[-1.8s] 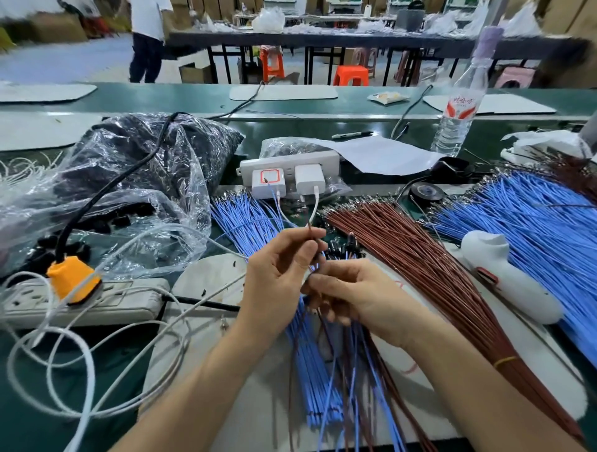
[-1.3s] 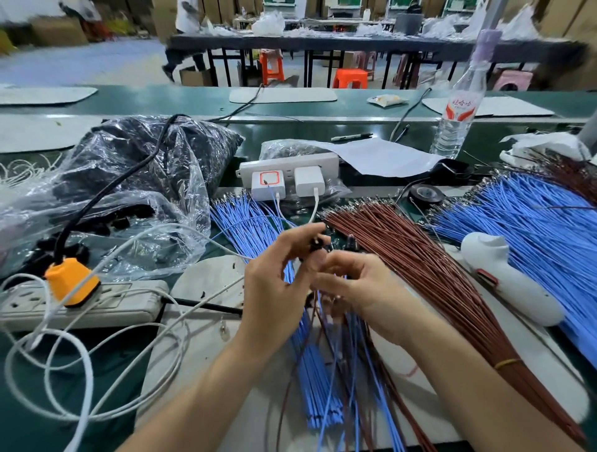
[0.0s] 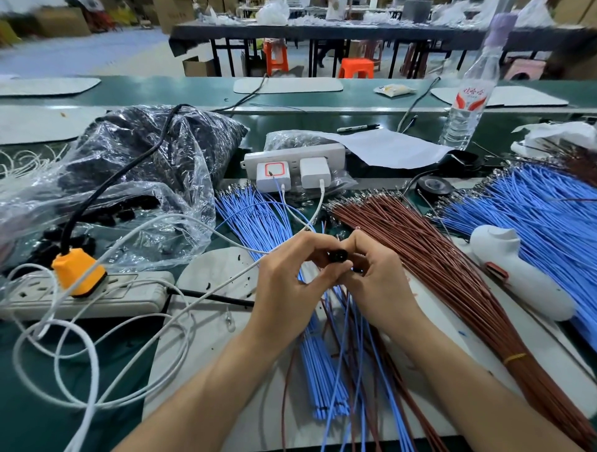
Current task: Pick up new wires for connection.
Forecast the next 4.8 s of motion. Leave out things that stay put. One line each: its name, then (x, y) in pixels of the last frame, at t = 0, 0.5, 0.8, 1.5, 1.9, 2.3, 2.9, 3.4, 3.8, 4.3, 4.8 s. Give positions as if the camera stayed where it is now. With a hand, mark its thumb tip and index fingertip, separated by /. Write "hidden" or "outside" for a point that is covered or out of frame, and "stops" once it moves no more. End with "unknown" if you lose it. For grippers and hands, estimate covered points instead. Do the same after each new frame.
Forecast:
black socket with blue and brown wires: (337, 255) (302, 223) (298, 223) (303, 226) (317, 236) (323, 240) (332, 243) (331, 253) (329, 253) (333, 244) (342, 245)
small metal contact: hidden hidden hidden hidden (339, 228) (336, 232) (340, 239) (334, 247) (331, 248) (342, 240) hidden
left hand: (351, 260)/(344, 243) (312, 231)/(310, 214) (299, 227)/(302, 210) (307, 229)/(310, 213) (319, 244)/(322, 226) (324, 248)/(326, 226) (334, 247)/(332, 242) (336, 257)/(333, 256) (334, 255)/(332, 252) (333, 249)/(336, 237) (337, 247)/(349, 226)
right hand: (323, 264)/(335, 264) (370, 247)/(354, 230) (361, 233)/(351, 220) (333, 217)/(332, 214) (341, 230)/(339, 221) (337, 234)/(337, 222) (344, 241)/(342, 228) (340, 254)/(337, 243) (341, 254)/(331, 243) (351, 236)/(342, 240) (348, 231)/(323, 242)

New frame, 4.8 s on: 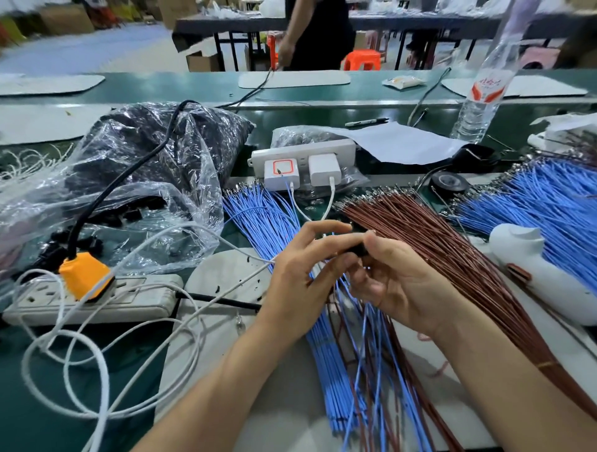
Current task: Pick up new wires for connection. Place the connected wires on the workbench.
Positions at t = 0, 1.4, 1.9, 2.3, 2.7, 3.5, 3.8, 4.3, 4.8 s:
left hand: (352, 250)/(364, 229) (340, 264)/(341, 262) (370, 308)/(361, 309) (175, 236)/(176, 235) (191, 250)/(190, 241) (312, 259)/(287, 268) (303, 264)/(290, 272) (310, 268)/(291, 272) (293, 166)/(289, 178)
right hand: (366, 235)/(337, 246) (348, 250)/(349, 234) (344, 256)/(340, 232) (346, 259)/(343, 233) (352, 258)/(347, 235) (308, 297)/(327, 298) (312, 291)/(327, 293) (308, 291)/(317, 288) (310, 283)/(315, 285)

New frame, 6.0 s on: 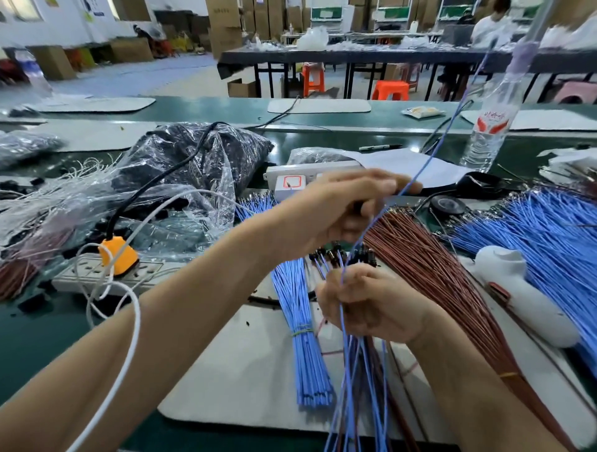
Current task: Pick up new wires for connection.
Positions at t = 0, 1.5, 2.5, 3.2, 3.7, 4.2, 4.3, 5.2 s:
small black socket: (358, 207) (315, 240) (323, 249) (413, 230) (338, 245) (338, 248) (340, 249) (339, 254)
single blue wire: (403, 191) (388, 228) (367, 268) (337, 204) (263, 215) stops
left hand: (388, 193)/(408, 193) (316, 248)/(319, 231) (327, 254)/(322, 242) (217, 212)/(227, 197) (334, 254)/(340, 228) (328, 247)/(329, 244) (329, 248)/(330, 245) (328, 255)/(329, 254)
right hand: (331, 308)/(339, 309) (368, 227)/(378, 190) (341, 243)/(330, 227) (417, 221)/(411, 223) (336, 243)/(338, 233) (332, 246)/(339, 240) (330, 245)/(341, 240) (327, 249)/(341, 248)

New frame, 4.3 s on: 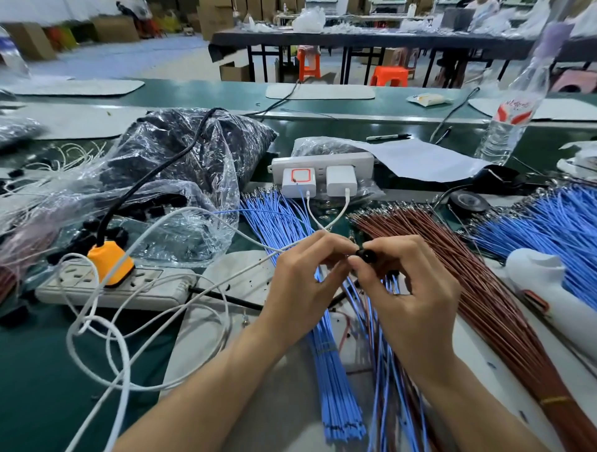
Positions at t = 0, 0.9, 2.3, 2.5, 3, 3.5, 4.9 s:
small black socket: (367, 255) (366, 261) (349, 252) (356, 252) (241, 192) (361, 260) (358, 262)
single blue wire: (275, 214) (277, 217) (274, 243) (271, 245) (277, 202) (267, 253) (238, 184)
single brown wire: hidden hidden (522, 333) (434, 398) (348, 217) (384, 152) (354, 179)
left hand: (352, 254)/(353, 250) (351, 261)/(352, 260) (356, 260)/(365, 239) (362, 259)/(373, 235) (251, 194)/(257, 186) (362, 267)/(371, 246) (366, 270)/(369, 243)
right hand: (358, 252)/(368, 246) (354, 257)/(368, 255) (452, 225)/(451, 222) (375, 244)/(376, 241) (398, 238)/(405, 227) (414, 216)/(405, 213) (394, 226)/(383, 214)

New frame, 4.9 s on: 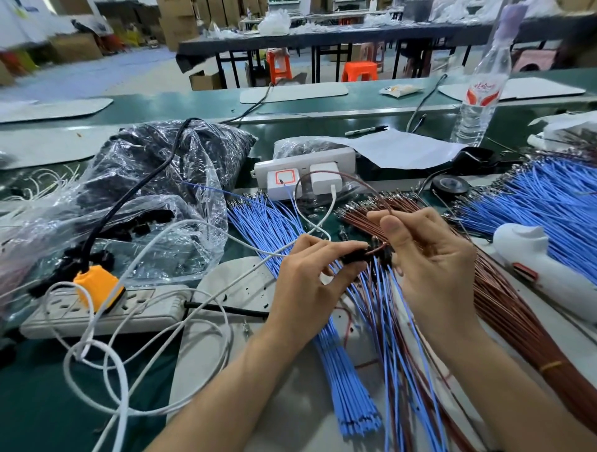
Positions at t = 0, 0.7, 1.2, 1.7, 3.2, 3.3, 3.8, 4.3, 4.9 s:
small black socket: (354, 256) (354, 255) (331, 235) (330, 231) (354, 251) (357, 252) (353, 251) (355, 258) (326, 241)
single blue wire: (224, 193) (223, 195) (211, 192) (209, 195) (240, 195) (239, 192) (230, 191) (231, 190) (220, 182)
single brown wire: (340, 174) (325, 183) (323, 168) (318, 167) hidden hidden hidden hidden hidden
left hand: (362, 264)/(362, 237) (360, 259)/(360, 237) (349, 240)/(340, 228) (343, 240)/(341, 237) (356, 254)/(355, 231) (357, 255)/(354, 236) (354, 255)/(352, 237) (355, 261)/(352, 243) (331, 243)/(324, 233)
right hand: (385, 217)/(373, 206) (370, 226)/(362, 227) (344, 248)/(336, 238) (326, 258)/(342, 260) (345, 260)/(340, 253) (348, 263)/(349, 249) (345, 259)/(347, 258) (343, 263)/(344, 263) (355, 217)/(346, 215)

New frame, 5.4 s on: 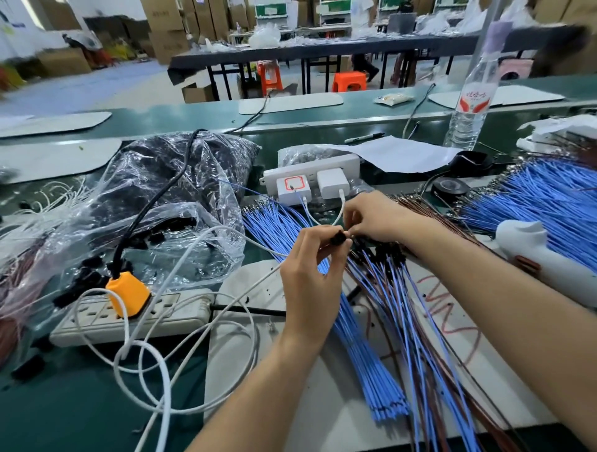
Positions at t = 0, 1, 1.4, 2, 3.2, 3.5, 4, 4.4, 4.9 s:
small black socket: (338, 239) (358, 246) (358, 250) (357, 255) (352, 241) (358, 242) (366, 243) (363, 247) (363, 247)
single blue wire: (247, 189) (255, 186) (258, 187) (256, 187) (260, 181) (262, 181) (262, 185) (265, 190) (266, 188)
small metal contact: hidden (366, 241) (371, 249) (366, 246) (375, 232) (367, 243) hidden hidden hidden
left hand: (344, 240)/(337, 234) (360, 251)/(362, 238) (365, 257)/(367, 240) (371, 254)/(367, 248) (358, 245)/(362, 236) (359, 247)/(357, 232) (354, 246)/(359, 243) (356, 253)/(360, 252) (353, 254)/(355, 252)
right hand: (350, 229)/(347, 224) (370, 243)/(368, 231) (372, 247)/(370, 237) (370, 253)/(375, 247) (384, 225)/(381, 225) (368, 242)/(362, 231) (364, 245)/(363, 232) (362, 252)/(361, 242) (360, 251)/(362, 240)

